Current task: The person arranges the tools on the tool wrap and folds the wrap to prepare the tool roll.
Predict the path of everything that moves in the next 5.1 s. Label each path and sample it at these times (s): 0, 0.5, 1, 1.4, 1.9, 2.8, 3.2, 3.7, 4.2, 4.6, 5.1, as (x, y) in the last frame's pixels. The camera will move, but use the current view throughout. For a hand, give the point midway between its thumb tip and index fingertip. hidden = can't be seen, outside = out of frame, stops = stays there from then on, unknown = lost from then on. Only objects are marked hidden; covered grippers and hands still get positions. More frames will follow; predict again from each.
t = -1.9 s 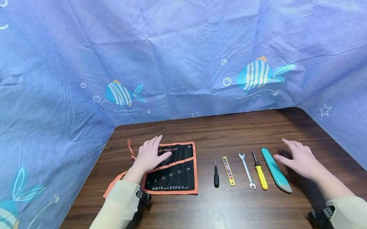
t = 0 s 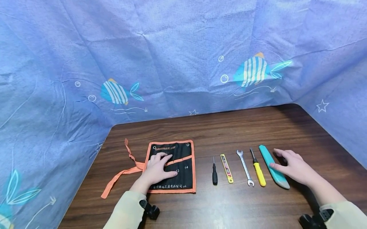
teal utility knife: (274, 167) (274, 167) (274, 167) (274, 167) (274, 167) (277, 166) (276, 162) (271, 157) (255, 156) (241, 158) (225, 161)
left hand: (175, 164) (173, 164) (171, 161) (172, 163) (171, 165) (170, 165) (170, 167) (172, 176) (175, 181) stops
right hand: (274, 158) (274, 160) (274, 160) (275, 160) (274, 160) (274, 162) (276, 164) (272, 159) (256, 158) (243, 160) (226, 163)

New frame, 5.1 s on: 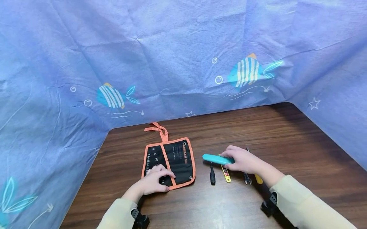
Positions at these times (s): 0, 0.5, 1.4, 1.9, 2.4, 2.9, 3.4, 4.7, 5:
teal utility knife: (222, 160) (209, 164) (194, 174) (191, 176) (190, 175) (190, 175) (189, 176) stops
right hand: (223, 162) (210, 166) (195, 177) (190, 179) (190, 178) (190, 177) (190, 178) (200, 177) (202, 176)

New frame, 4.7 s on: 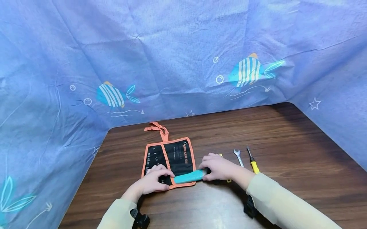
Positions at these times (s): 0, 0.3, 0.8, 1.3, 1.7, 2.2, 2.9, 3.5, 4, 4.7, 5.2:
teal utility knife: (192, 177) (192, 177) (184, 179) (177, 179) stops
yellow-handled screwdriver: (255, 167) (255, 167) (255, 167) (255, 167) (255, 167) (255, 167) (255, 167) (255, 167) (260, 169) (266, 168) (266, 164)
right hand: (201, 177) (202, 176) (195, 180) (186, 181) (180, 182) (178, 182) (204, 167) (235, 159) (251, 164) (261, 164) (269, 169)

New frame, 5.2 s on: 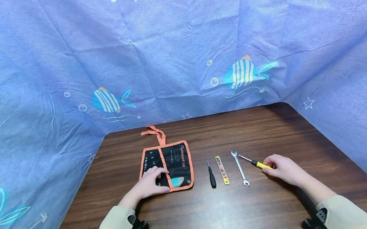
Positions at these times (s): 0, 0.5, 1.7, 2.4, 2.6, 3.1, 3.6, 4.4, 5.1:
yellow-handled screwdriver: (260, 165) (254, 160) (219, 159) (199, 165) (196, 167) (188, 170) (184, 171) (185, 170) (175, 173)
right hand: (265, 169) (258, 164) (223, 162) (202, 167) (197, 169) (190, 172) (186, 173) (198, 171) (189, 173)

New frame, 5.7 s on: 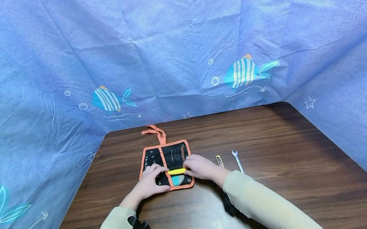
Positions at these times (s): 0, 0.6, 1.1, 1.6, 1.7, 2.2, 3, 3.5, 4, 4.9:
right hand: (185, 174) (182, 174) (177, 174) (173, 174) (173, 174) (179, 172) (202, 161) (225, 159) (234, 166) (243, 174)

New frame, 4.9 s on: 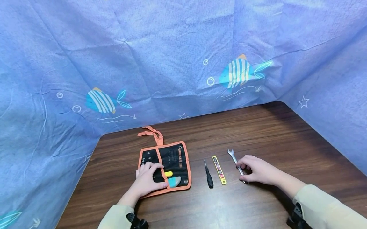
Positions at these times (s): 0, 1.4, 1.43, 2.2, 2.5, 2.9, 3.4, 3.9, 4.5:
silver open-ended wrench: (238, 166) (233, 159) (234, 160) (231, 159) (233, 158) (231, 156) (226, 151) (221, 148) (196, 152)
right hand: (239, 174) (239, 170) (239, 170) (238, 168) (237, 165) (237, 161) (232, 154) (224, 150) (202, 156)

